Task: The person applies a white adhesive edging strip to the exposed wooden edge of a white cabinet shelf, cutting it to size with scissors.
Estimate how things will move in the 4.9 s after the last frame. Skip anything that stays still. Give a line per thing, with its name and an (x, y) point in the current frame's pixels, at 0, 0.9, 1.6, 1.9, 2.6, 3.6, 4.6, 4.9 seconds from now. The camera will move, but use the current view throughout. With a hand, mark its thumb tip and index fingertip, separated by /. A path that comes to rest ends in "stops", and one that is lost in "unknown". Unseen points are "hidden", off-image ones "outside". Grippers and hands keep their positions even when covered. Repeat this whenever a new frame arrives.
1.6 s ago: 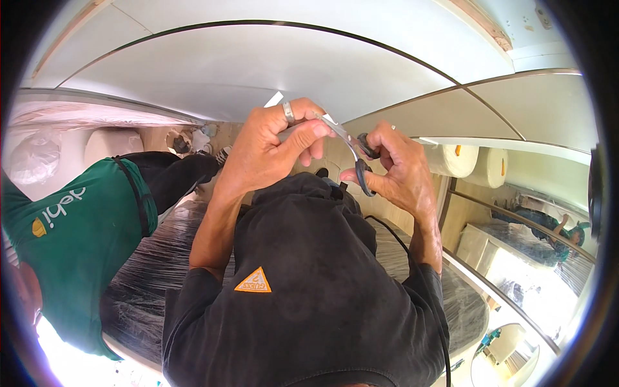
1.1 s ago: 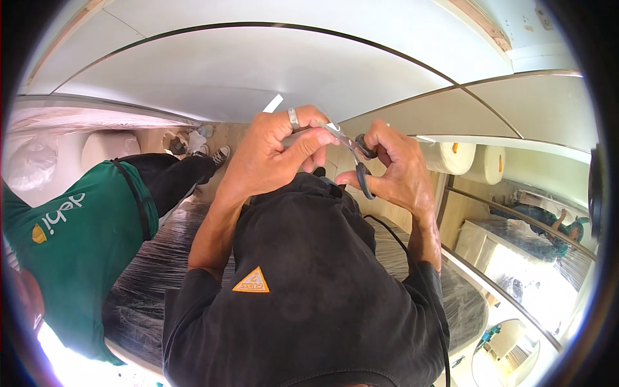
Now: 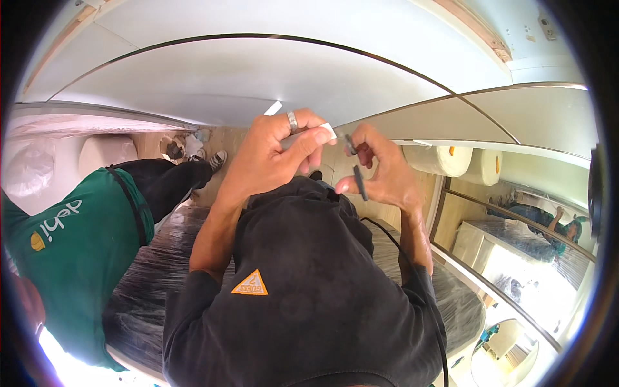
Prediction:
black-handled scissors: (353, 163) (348, 169) (348, 168) (347, 166) (375, 154) outside outside outside
shorter white edging strip: (274, 108) (273, 112) (275, 117) (273, 118) (268, 118) (247, 112) hidden hidden
left hand: (322, 130)/(328, 143) (323, 138)/(328, 149) (323, 145)/(327, 156) (322, 147)/(325, 156) (314, 144)/(318, 157) (242, 103)/(243, 94) unknown
right hand: (331, 190)/(360, 154) (324, 197)/(358, 158) (326, 194)/(366, 165) (327, 190)/(366, 165) (343, 170)/(381, 149) outside unknown

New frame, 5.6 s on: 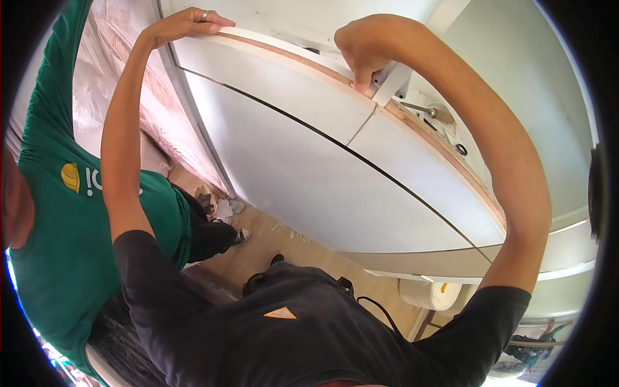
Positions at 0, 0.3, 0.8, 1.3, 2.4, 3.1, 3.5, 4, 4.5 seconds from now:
shorter white edging strip: (285, 46) (282, 45) (280, 45) (276, 49) (321, 2) (289, 16) (271, 37) hidden hidden
left hand: (220, 32)/(229, 27) (220, 28)/(227, 26) (216, 24)/(229, 21) (213, 19)/(200, 31) outside/(217, 10) (245, 12)/(244, 15) (235, 27)/(232, 27) (229, 19)/(226, 22) (194, 48)/(190, 39)
right hand: (370, 88)/(368, 71) (371, 92)/(368, 73) (377, 94)/(375, 76) (368, 94)/(371, 75) (357, 50)/(370, 39) (471, 181)/(487, 150) (499, 231)/(510, 221) (502, 182)/(508, 174) (497, 189)/(499, 182)

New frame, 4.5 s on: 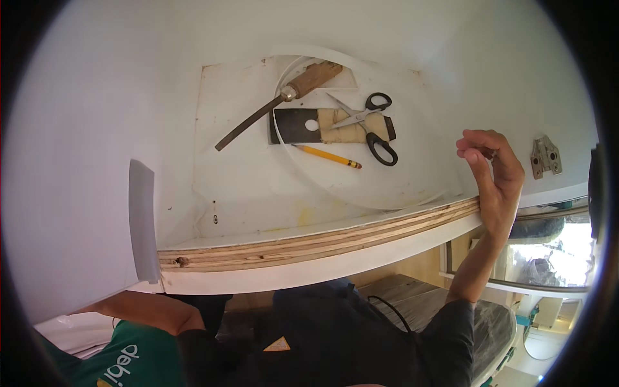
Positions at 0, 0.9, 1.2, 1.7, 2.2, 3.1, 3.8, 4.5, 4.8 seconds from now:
longer white edging strip: (348, 61) outside (458, 177) (433, 226) (411, 167) (397, 134) (415, 163) (409, 154) (400, 155)
left hand: (52, 266)/(45, 257) (42, 210)/(43, 194) (147, 376)/(93, 372) (407, 284)/(401, 287) (414, 229)/(395, 227) (364, 193)/(351, 181) (322, 219)/(345, 200) (326, 222)/(367, 206) (308, 234)/(336, 216)

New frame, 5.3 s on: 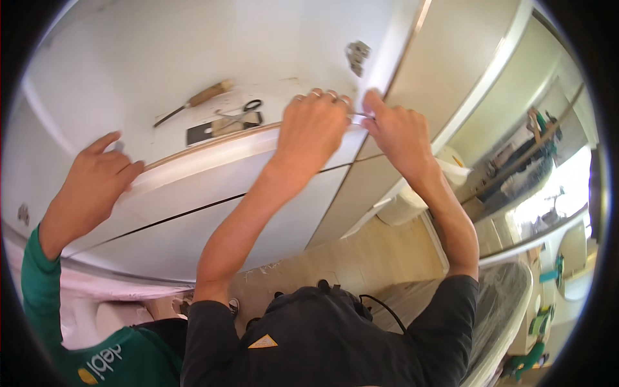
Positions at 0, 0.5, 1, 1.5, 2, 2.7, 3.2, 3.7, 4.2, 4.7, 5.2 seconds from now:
black-handled scissors: (238, 116) (238, 116) (238, 116) (238, 116) (248, 107) (472, 72) (406, 182) (378, 186) (358, 170) (362, 157) (363, 155)
longer white edging strip: (247, 145) (257, 143) (258, 146) (259, 151) (255, 148) (258, 140) (261, 139) (257, 142) (255, 144) (243, 146) (241, 145)
left hand: (345, 117)/(341, 111) (349, 119)/(345, 117) (354, 119)/(350, 117) (358, 121)/(348, 120) (351, 122)/(343, 123) (346, 118)/(342, 117) (345, 117)/(340, 117) (342, 119)/(339, 117) (353, 122)/(343, 123) stops
right hand: (371, 121)/(377, 109) (374, 129)/(379, 114) (372, 61)/(376, 46) (258, 135)/(266, 110) (263, 110)/(267, 102) (451, 64)/(444, 55) (387, 200)/(386, 192) (363, 204)/(360, 197) (343, 188)/(341, 179) (343, 172)/(348, 165) (343, 168)/(349, 163)

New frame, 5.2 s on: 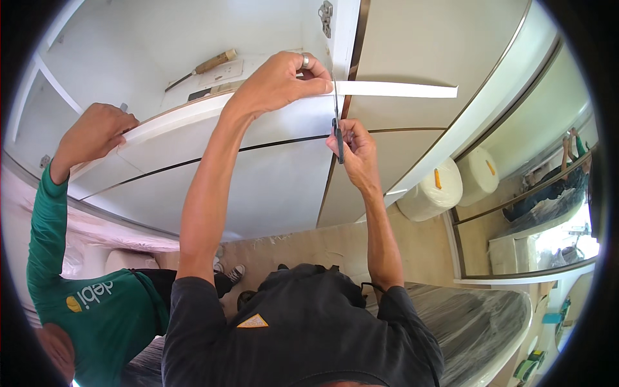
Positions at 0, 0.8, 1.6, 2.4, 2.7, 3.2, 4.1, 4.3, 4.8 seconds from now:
black-handled scissors: (338, 124) (337, 120) (337, 117) (338, 113) (365, 130) (354, 136) (328, 120) stops
longer white edging strip: (209, 107) (208, 109) (208, 108) (205, 106) (222, 104) (224, 102) (209, 104) stops
left hand: (330, 87)/(322, 89) (329, 88)/(323, 88) (329, 89)/(323, 87) (327, 87)/(319, 88) (321, 85)/(321, 82) (318, 84)/(311, 79) (318, 80)/(313, 85) stops
right hand: (325, 138)/(334, 134) (324, 135)/(335, 133) (323, 132)/(336, 132) (325, 129)/(339, 133) (344, 144)/(359, 141) (337, 152)/(353, 146) (314, 141)/(337, 133) (312, 138)/(336, 132) (309, 135)/(333, 130)

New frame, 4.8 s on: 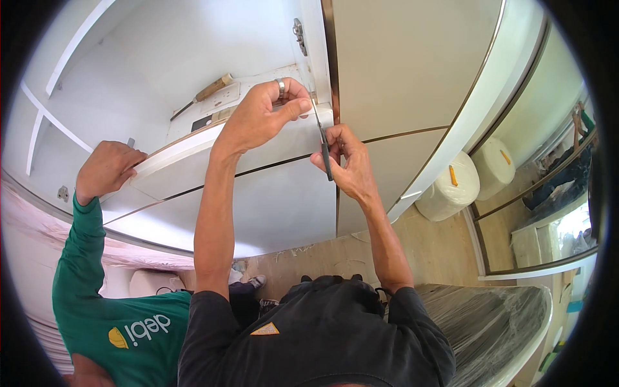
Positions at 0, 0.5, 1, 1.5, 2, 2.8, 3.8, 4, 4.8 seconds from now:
black-handled scissors: (322, 138) (320, 136) (321, 136) (322, 135) (323, 133) (359, 121) (344, 143) (339, 142) (369, 158)
longer white edging strip: (205, 140) (205, 138) (206, 138) (207, 137) (206, 138) (207, 138) (220, 134) (216, 137) (215, 135)
left hand: (309, 102)/(305, 108) (309, 102)/(304, 107) (311, 102)/(305, 108) (310, 106)/(304, 111) (309, 106)/(304, 110) (312, 102)/(306, 105) (308, 99)/(306, 99) (306, 97)/(304, 97) (307, 96)/(297, 96)
right hand: (309, 156)/(333, 148) (307, 156)/(330, 150) (308, 156)/(332, 150) (310, 153)/(337, 147) (311, 150)/(338, 145) (341, 133)/(355, 139) (327, 156)/(343, 153) (321, 154)/(337, 150) (354, 173)/(366, 167)

